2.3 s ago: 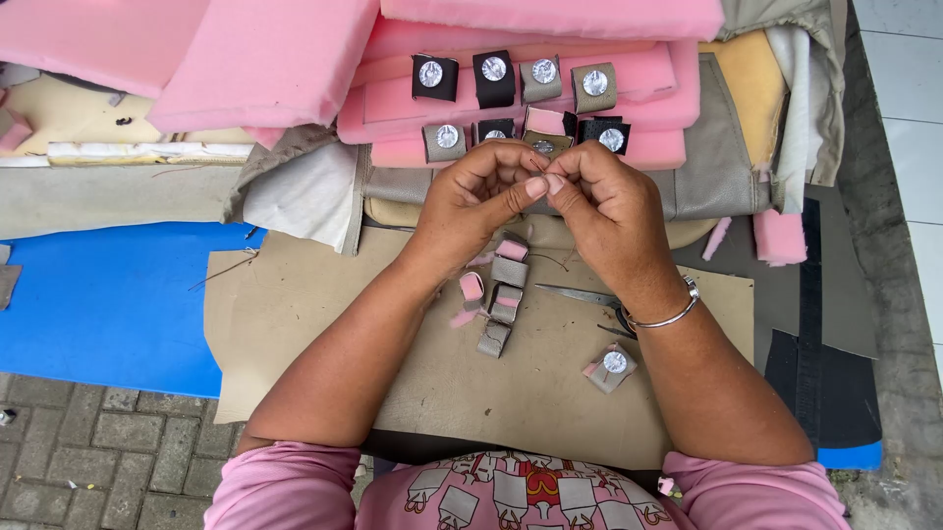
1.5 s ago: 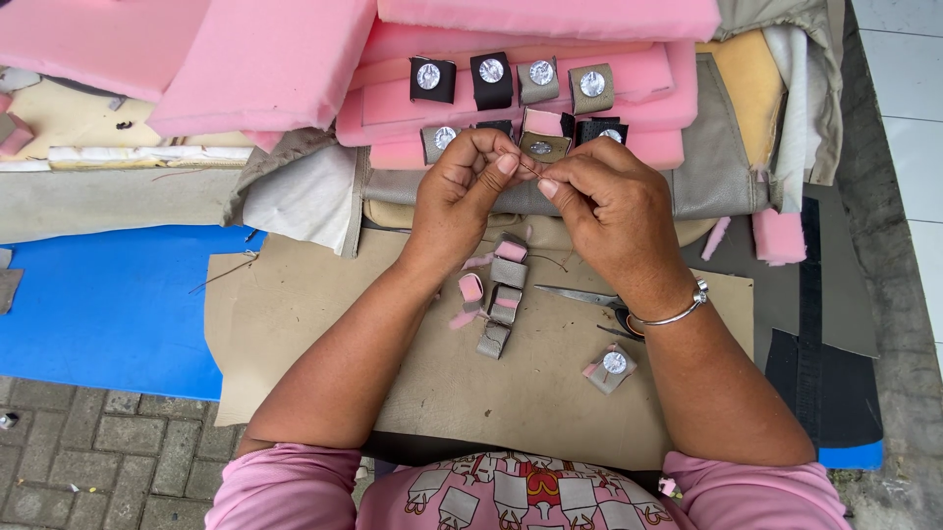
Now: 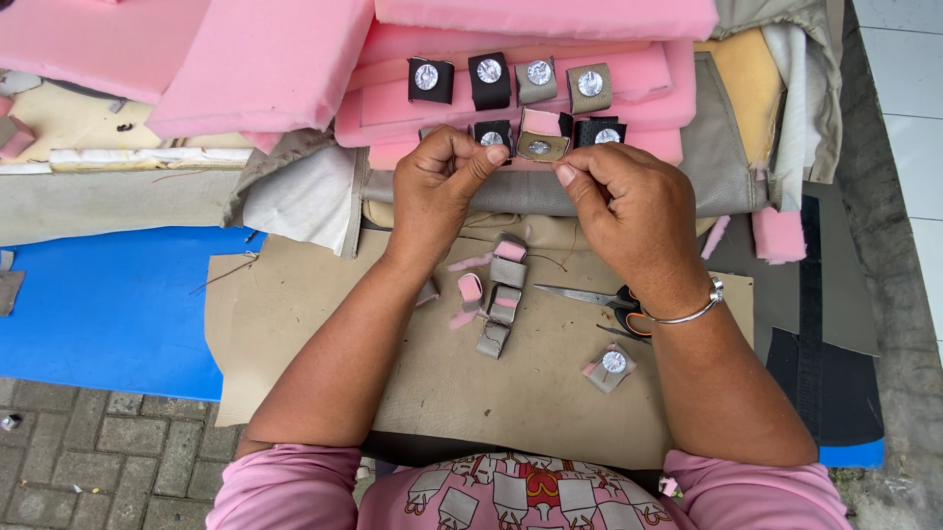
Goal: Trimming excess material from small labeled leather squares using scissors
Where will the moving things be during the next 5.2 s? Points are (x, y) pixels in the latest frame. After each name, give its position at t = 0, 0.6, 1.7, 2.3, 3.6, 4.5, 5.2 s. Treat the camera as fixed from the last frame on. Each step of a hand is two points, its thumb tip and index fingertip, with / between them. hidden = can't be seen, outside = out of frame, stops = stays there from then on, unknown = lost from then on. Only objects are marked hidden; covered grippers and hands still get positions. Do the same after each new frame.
left hand: (505, 147)/(493, 155) (505, 152)/(506, 166) (483, 163)/(517, 138) (538, 179)/(540, 158) (552, 197)/(551, 175) (543, 186)/(544, 164) (546, 192)/(546, 169)
right hand: (571, 156)/(561, 170) (545, 200)/(552, 152) (562, 168)/(555, 173) (561, 166)/(554, 174) (561, 172)/(556, 177) (560, 161)/(554, 166) (558, 165)/(558, 174)

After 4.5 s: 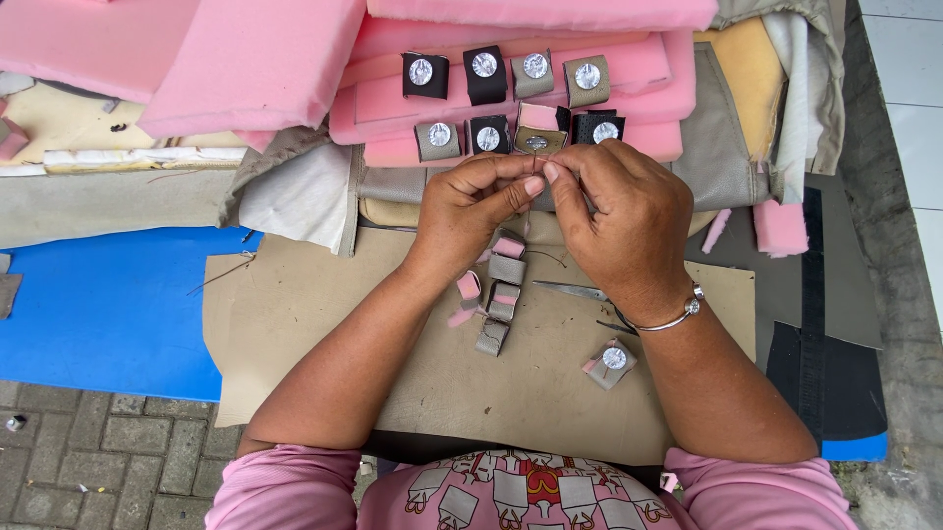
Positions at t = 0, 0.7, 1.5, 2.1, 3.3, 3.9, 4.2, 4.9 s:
thin brown thread: (539, 163) (541, 167) (540, 165) (540, 165) (544, 168) (598, 222) (608, 218) (660, 116)
sewing needle: (533, 162) (538, 171) hidden hidden hidden (557, 262) (558, 263) hidden
left hand: (540, 181)/(542, 159) (544, 187)/(544, 164) (544, 184)/(544, 161) (544, 187)/(543, 164) (544, 188)/(546, 167) (582, 247)/(589, 230) (562, 244)/(565, 248) (543, 204)/(550, 200)
right hand: (558, 155)/(551, 161) (555, 160)/(555, 168) (554, 160)/(552, 166) (555, 162)/(552, 169) (554, 159)/(552, 168) (654, 118)/(650, 120) (671, 105)/(669, 114) (675, 106)/(673, 102)

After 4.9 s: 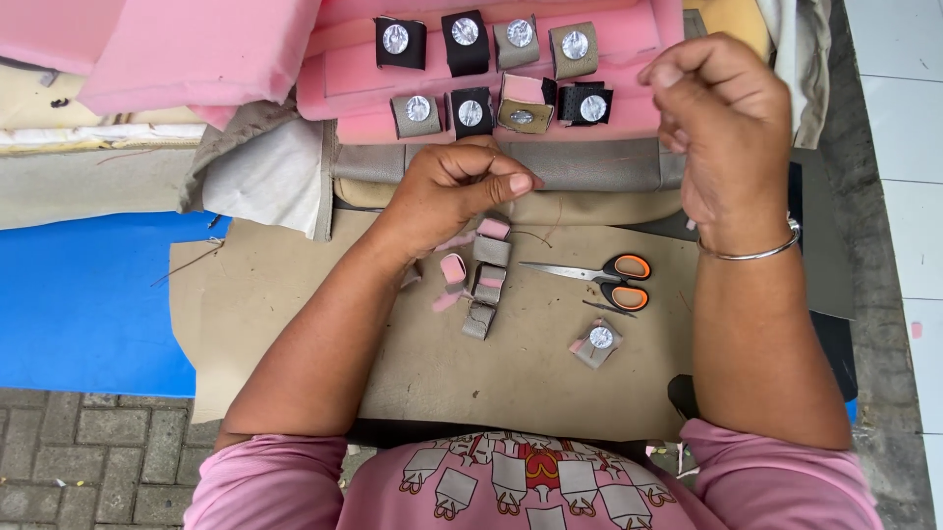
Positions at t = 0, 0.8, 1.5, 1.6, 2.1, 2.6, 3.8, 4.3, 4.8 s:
thin brown thread: (645, 88) (543, 187) (546, 200) (548, 199) (533, 135) (533, 146) stops
sewing needle: hidden hidden hidden hidden (526, 130) (529, 151) (535, 152) stops
left hand: (526, 184)/(533, 180) (534, 193)/(530, 194) (536, 192)/(536, 191) (539, 193)/(541, 191) (516, 156)/(534, 127) (530, 164)/(534, 146) (530, 168)/(532, 153) stops
right hand: (662, 77)/(659, 74) (552, 189)/(541, 179) (555, 204)/(555, 204) (552, 196)/(553, 200) (549, 131)/(541, 134) (547, 139)/(542, 145) (550, 142)/(546, 154) stops

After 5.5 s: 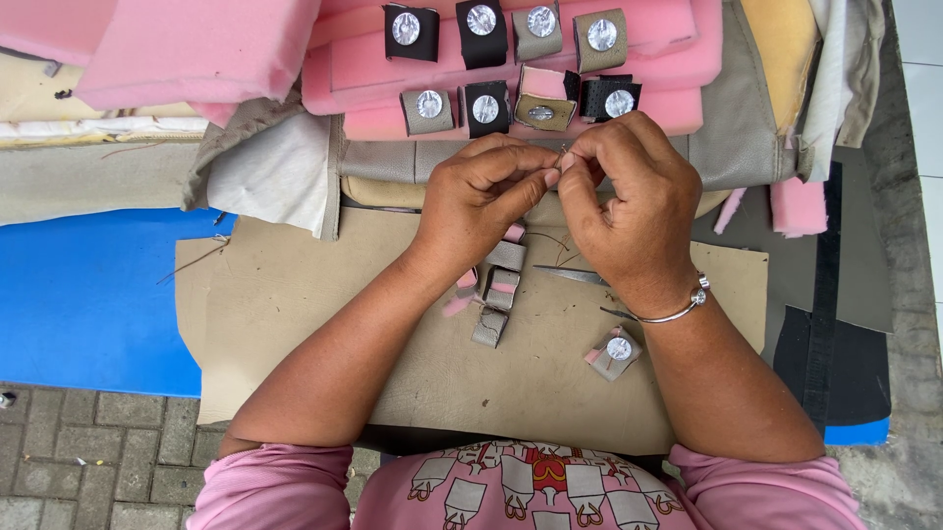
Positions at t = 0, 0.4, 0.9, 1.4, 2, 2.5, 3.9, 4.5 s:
thin brown thread: (563, 150) (562, 150) (564, 220) (561, 218) (544, 141) (555, 158) stops
sewing needle: (557, 160) (554, 178) (551, 199) (548, 199) (546, 197) (547, 199) hidden hidden
left hand: (554, 171)/(561, 158) (553, 172)/(560, 159) (549, 170)/(556, 157) (546, 165)/(552, 153) (542, 158)/(543, 148) (544, 156)/(542, 155) (556, 179)/(564, 170) (555, 179)/(566, 168)
right hand: (578, 147)/(573, 162) (576, 144)/(570, 152) (570, 137)/(570, 141) (571, 136)/(574, 140) (560, 152)/(558, 160) (566, 157)/(563, 162) stops

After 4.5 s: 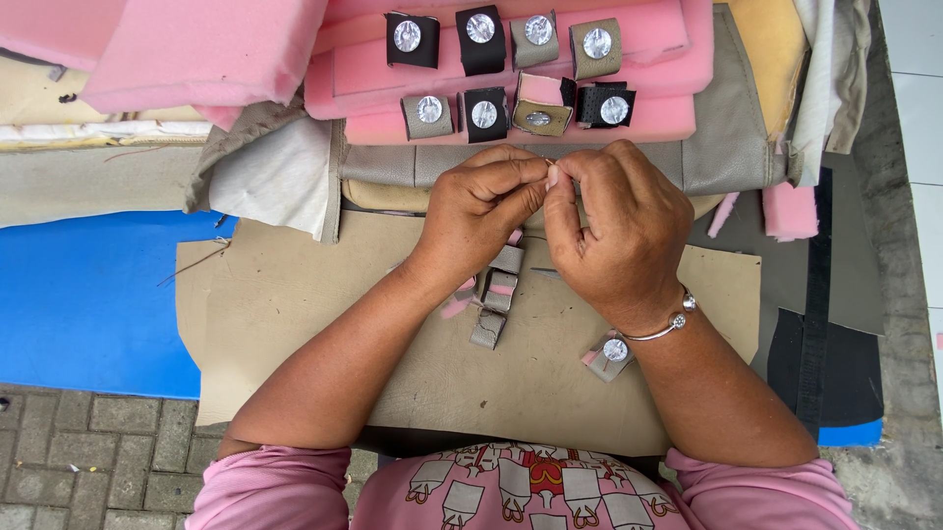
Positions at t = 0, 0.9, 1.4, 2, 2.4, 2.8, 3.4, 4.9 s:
left hand: (552, 182)/(563, 171) (553, 180)/(564, 169) (554, 181)/(565, 167) (553, 179)/(565, 165) (554, 180)/(566, 166) (553, 179)/(567, 165) (543, 157)/(551, 140) (529, 144)/(533, 159)

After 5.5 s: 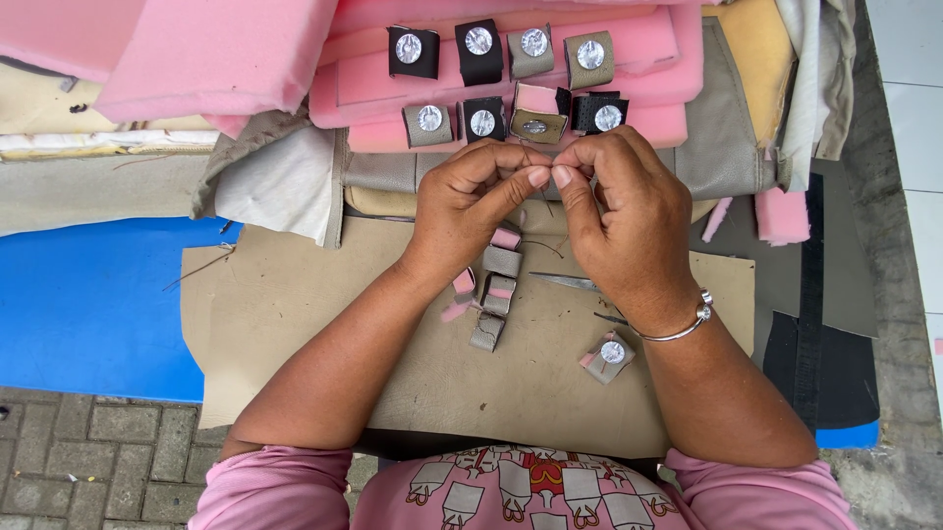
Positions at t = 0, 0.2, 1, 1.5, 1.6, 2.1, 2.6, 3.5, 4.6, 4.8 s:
sewing needle: (547, 203) (538, 207) (543, 162) (545, 169) (546, 171) (549, 175) (551, 177) (551, 176) hidden hidden
left hand: (543, 170)/(545, 157) (539, 165)/(539, 161) (553, 190)/(553, 192) stops
right hand: (563, 156)/(558, 163) (556, 164)/(557, 162) (569, 166)/(573, 170) (576, 173)/(577, 178) (573, 173)/(574, 178) (576, 176)/(581, 183) stops

